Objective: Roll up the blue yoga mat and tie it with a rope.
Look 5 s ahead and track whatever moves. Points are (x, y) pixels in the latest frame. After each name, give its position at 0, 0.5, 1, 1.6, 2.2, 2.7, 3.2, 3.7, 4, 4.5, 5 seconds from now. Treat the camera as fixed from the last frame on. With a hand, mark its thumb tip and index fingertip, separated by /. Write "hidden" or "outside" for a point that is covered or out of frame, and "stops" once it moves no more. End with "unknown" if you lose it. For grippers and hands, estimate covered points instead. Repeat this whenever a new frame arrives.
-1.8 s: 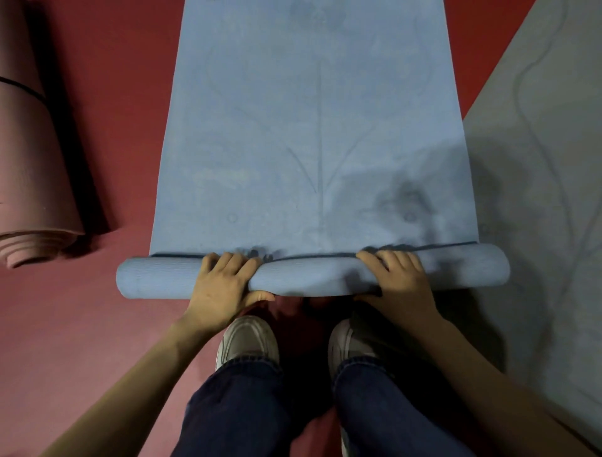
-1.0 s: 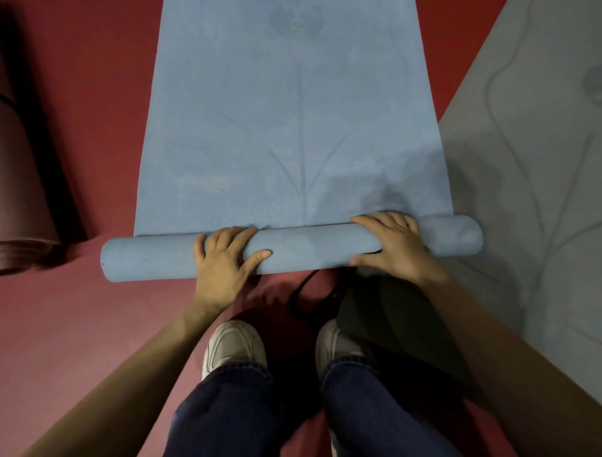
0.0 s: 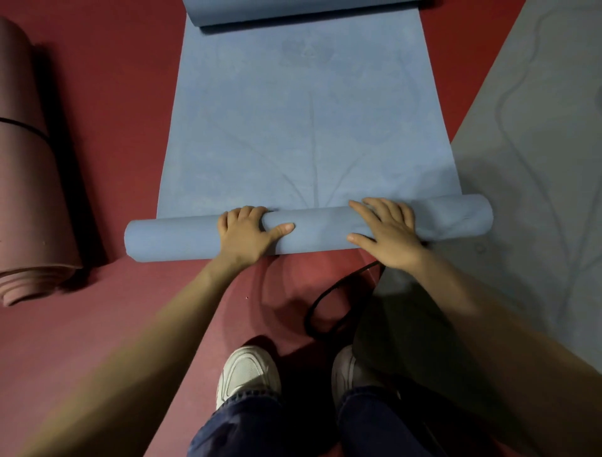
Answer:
blue yoga mat: (308, 151) (309, 139) (308, 135) (311, 178) (310, 184) (307, 176) (307, 161) (306, 145) (305, 135) (305, 132) (307, 158)
left hand: (293, 221)/(269, 208) (286, 222)/(264, 203) (295, 229)/(265, 198) (295, 296)/(267, 263) (294, 304)/(276, 262) (284, 270)/(270, 249) (270, 244)/(264, 229) (277, 215)/(261, 197) (280, 230)/(261, 193) (288, 228)/(261, 184) (291, 276)/(263, 240)
right hand: (347, 233)/(352, 196) (348, 247)/(348, 187) (354, 233)/(354, 187) (373, 295)/(365, 254) (354, 299)/(365, 255) (351, 271)/(352, 231) (341, 252)/(344, 214) (349, 234)/(350, 198) (342, 223)/(346, 177) (336, 225)/(344, 172) (350, 277)/(356, 222)

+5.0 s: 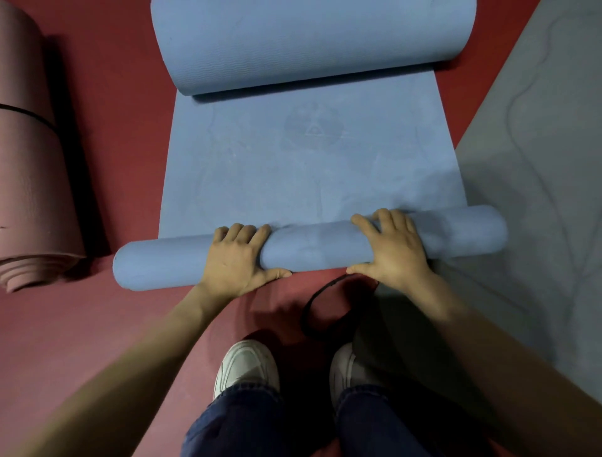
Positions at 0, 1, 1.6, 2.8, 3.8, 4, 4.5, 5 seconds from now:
blue yoga mat: (312, 155) (308, 179) (306, 166) (305, 138) (308, 180) (307, 208) (307, 215) (304, 204)
left hand: (293, 272)/(266, 236) (283, 289)/(265, 248) (277, 257)/(273, 229) (277, 211)/(266, 181) (290, 276)/(267, 235) (287, 308)/(266, 261) (286, 301)/(269, 254) (287, 276)/(266, 243)
right hand: (351, 276)/(359, 221) (348, 282)/(363, 241) (347, 264)/(349, 229) (334, 227)/(336, 172) (338, 281)/(343, 223) (339, 306)/(342, 251) (332, 301)/(349, 250) (332, 273)/(334, 216)

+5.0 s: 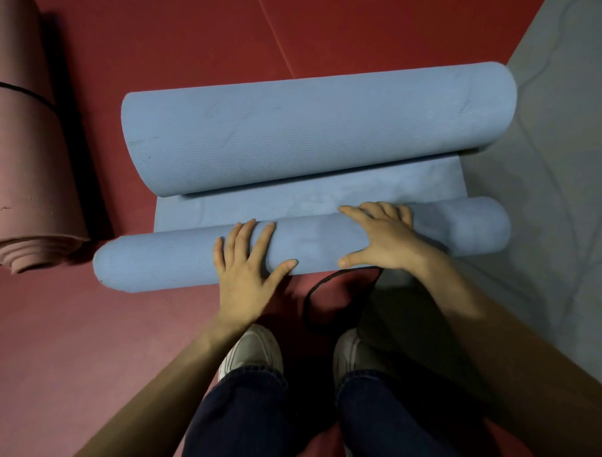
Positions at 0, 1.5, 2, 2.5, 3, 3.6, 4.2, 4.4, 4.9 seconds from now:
blue yoga mat: (310, 188) (311, 226) (310, 230) (306, 175) (303, 168) (304, 166) (315, 235) (316, 247) (313, 234)
left hand: (293, 259)/(271, 227) (285, 298)/(276, 243) (281, 301)/(268, 251) (270, 214)/(252, 215) (283, 218)/(254, 188) (280, 227)/(262, 175) (281, 305)/(265, 247) (281, 305)/(267, 252) (294, 279)/(268, 238)
right hand: (338, 258)/(340, 201) (330, 295)/(328, 230) (321, 239)/(327, 231) (319, 260)/(332, 202) (315, 202)/(325, 176) (325, 228)/(321, 165) (330, 305)/(325, 235) (331, 310)/(331, 237) (326, 281)/(332, 221)

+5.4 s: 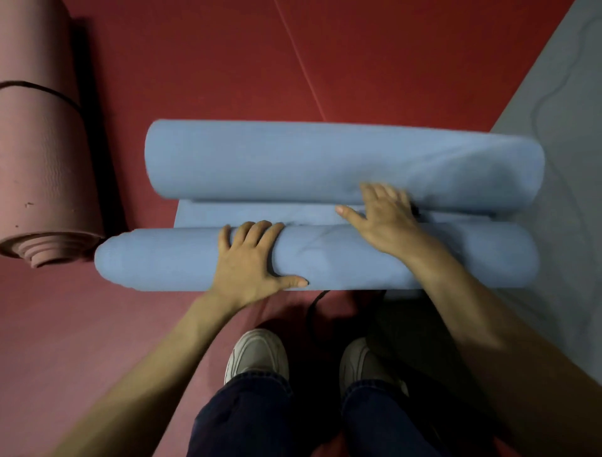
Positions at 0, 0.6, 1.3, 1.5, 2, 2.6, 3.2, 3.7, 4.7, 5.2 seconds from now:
blue yoga mat: (325, 221) (331, 182) (328, 174) (330, 204) (331, 260) (329, 214) (325, 192) (325, 182) (329, 258) (324, 219)
left hand: (310, 280)/(279, 225) (301, 229)/(274, 183) (296, 232)/(276, 168) (299, 259)/(271, 205) (296, 323)/(275, 257) (289, 232)/(266, 210) (301, 244)/(273, 191) (292, 225)/(275, 163) (292, 312)/(273, 243) (280, 206)/(266, 200)
right hand: (339, 207)/(361, 189) (342, 223)/(367, 164) (355, 229)/(361, 166) (359, 260)/(364, 193) (361, 322)/(365, 250) (351, 232)/(363, 193) (336, 214)/(356, 172) (350, 228)/(349, 156) (343, 249)/(362, 234) (339, 256)/(366, 200)

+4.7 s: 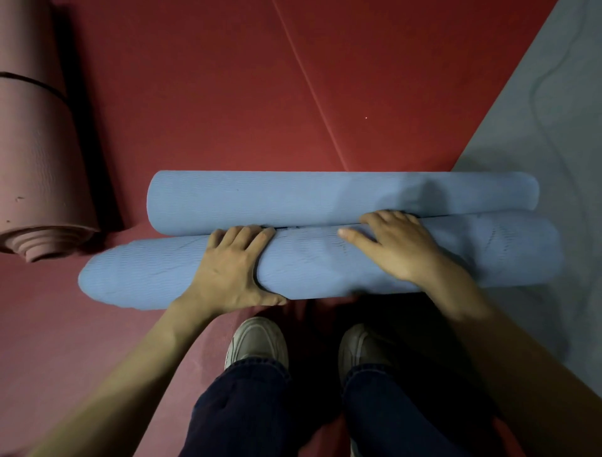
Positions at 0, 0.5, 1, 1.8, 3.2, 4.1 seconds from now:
blue yoga mat: (325, 245) (318, 206) (318, 184) (319, 187) (316, 202) (327, 256)
left hand: (288, 300)/(268, 232) (273, 194)/(260, 189) (296, 225)/(266, 163) (291, 230)/(265, 173) (283, 258)/(260, 179) (287, 305)/(268, 231)
right hand: (338, 235)/(357, 221) (334, 243)/(361, 186) (347, 237)/(354, 156) (364, 226)/(353, 158) (340, 250)/(338, 163) (358, 286)/(337, 210)

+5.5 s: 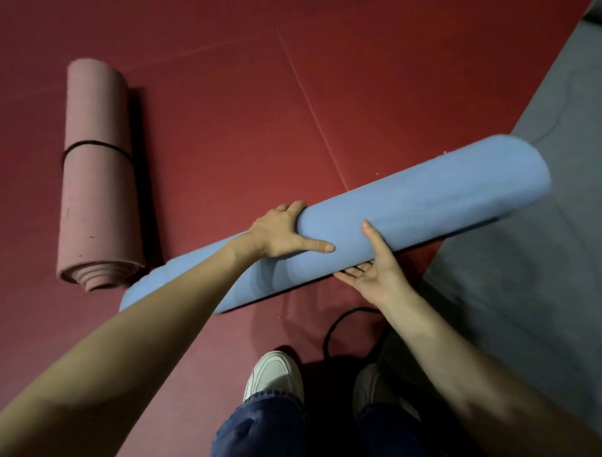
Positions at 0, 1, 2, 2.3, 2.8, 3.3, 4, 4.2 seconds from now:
blue yoga mat: (340, 229) outside hidden hidden hidden hidden hidden outside
left hand: (335, 248)/(310, 213) (367, 163)/(285, 84) unknown
right hand: (358, 224)/(346, 235) (324, 45)/outside unknown

